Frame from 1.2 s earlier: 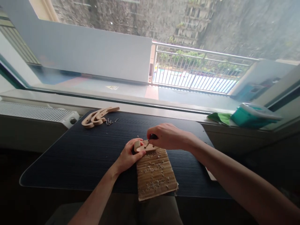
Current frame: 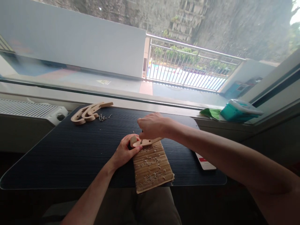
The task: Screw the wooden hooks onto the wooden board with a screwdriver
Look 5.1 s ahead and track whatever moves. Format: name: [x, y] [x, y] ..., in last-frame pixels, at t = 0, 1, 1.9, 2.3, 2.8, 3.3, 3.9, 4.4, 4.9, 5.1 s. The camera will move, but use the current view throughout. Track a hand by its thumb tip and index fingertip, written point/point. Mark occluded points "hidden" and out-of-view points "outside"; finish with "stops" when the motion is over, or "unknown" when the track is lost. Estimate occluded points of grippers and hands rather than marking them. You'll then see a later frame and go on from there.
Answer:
wooden board with holes: [152, 164] [152, 164] [153, 164] [152, 165] [152, 165] [152, 165] [152, 165] [153, 170] stops
curved wooden hook: [144, 142] [144, 142] [144, 142] [143, 142] [141, 142] [144, 142] [139, 143] [139, 145] [143, 147] [140, 147]
right hand: [141, 135]/[143, 130] [141, 133]/[141, 133] [144, 134]/[143, 135] [140, 134]/[143, 135] [145, 134]/[142, 137] [140, 131]/[146, 132] [141, 137]/[140, 138] [145, 143]/[144, 143] [142, 142]/[143, 140] [140, 142]/[142, 138]

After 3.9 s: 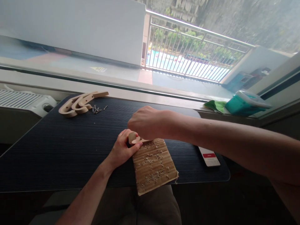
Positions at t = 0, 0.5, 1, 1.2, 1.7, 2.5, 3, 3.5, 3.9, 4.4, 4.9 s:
wooden board with holes: [154, 164] [154, 170] [155, 169] [155, 170] [155, 172] [155, 166] stops
curved wooden hook: [138, 140] [138, 142] [143, 144] [140, 145] [136, 144] [149, 142] [149, 140] [150, 141] [150, 141] [150, 141] [147, 142]
black-handled screwdriver: hidden hidden hidden hidden hidden [176, 132] [173, 131] [174, 131] [173, 131] [170, 133] [160, 136]
left hand: [140, 143]/[137, 139] [141, 147]/[140, 141] [142, 147]/[141, 139] [141, 146]/[141, 140] [142, 147]/[141, 139] [144, 150]/[141, 135] [144, 149]/[142, 135] [142, 148]/[141, 135] [141, 148]/[143, 139] stops
right hand: [141, 135]/[140, 135] [146, 142]/[145, 141] [142, 140]/[143, 137] [140, 140]/[142, 135] [147, 145]/[145, 148] [169, 135]/[170, 131] [168, 134]/[166, 134] [168, 134]/[167, 134] [167, 134]/[166, 133] [173, 137]/[169, 135] [163, 138]/[158, 137]

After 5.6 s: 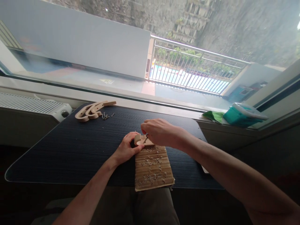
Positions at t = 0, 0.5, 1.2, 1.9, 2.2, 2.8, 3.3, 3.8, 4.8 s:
wooden board with holes: [153, 164] [152, 152] [153, 150] [153, 153] stops
curved wooden hook: [146, 142] [152, 132] stops
black-handled screwdriver: [147, 137] [154, 118] [153, 120] stops
left hand: [143, 145]/[142, 139] [147, 135]/[148, 130] stops
right hand: [149, 134]/[146, 135] [154, 120]/[150, 113] [153, 121]/[148, 119] [150, 118]/[147, 115] [149, 119]/[147, 119] [150, 118]/[146, 115] [150, 119]/[145, 117] [151, 117]/[147, 115] [150, 117]/[149, 117]

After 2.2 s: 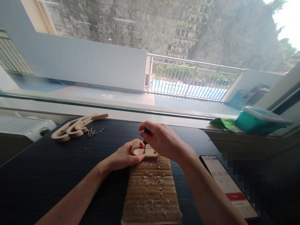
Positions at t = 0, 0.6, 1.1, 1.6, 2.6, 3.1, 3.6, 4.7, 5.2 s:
right hand: [142, 134]/[140, 134] [143, 133]/[139, 129] [143, 135]/[137, 131] [144, 132]/[140, 129] [144, 131]/[142, 131] [143, 136]/[136, 131] [145, 133]/[140, 130] [147, 130]/[147, 130] [147, 128]/[152, 133]

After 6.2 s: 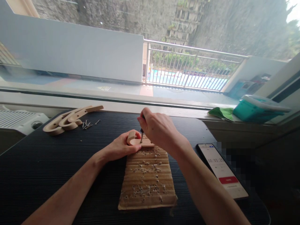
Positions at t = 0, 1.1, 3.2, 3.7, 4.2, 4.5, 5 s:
wooden board with holes: [148, 174] [147, 176] hidden hidden [146, 181] [148, 175] [149, 171]
curved wooden hook: [145, 142] [134, 140] hidden hidden [129, 143] [133, 142] [141, 143]
right hand: [138, 118]/[142, 120] [135, 124]/[137, 127] [143, 123]/[140, 121] [144, 124]/[142, 124] [141, 125]/[144, 130] [143, 134]/[143, 138] [135, 131]/[137, 133]

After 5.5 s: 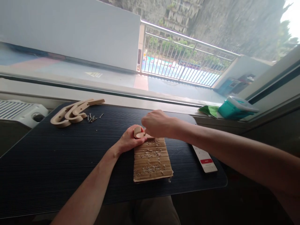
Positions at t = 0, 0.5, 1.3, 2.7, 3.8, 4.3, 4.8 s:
curved wooden hook: [145, 136] [145, 135] [148, 133] [156, 131] stops
black-handled screwdriver: [145, 131] [146, 131] [172, 125] [176, 131] [175, 130] [175, 131] [183, 133]
left hand: [145, 139]/[143, 133] [145, 139]/[143, 133] [147, 141]/[144, 130] [112, 110]/[108, 106] [157, 131]/[158, 134] [161, 132]/[160, 135] [158, 131]/[161, 126]
right hand: [145, 129]/[146, 130] [148, 128]/[149, 131] [168, 127]/[165, 127] [176, 131]/[171, 131] [176, 131]/[171, 131] [175, 131]/[171, 131] [185, 134]/[178, 130]

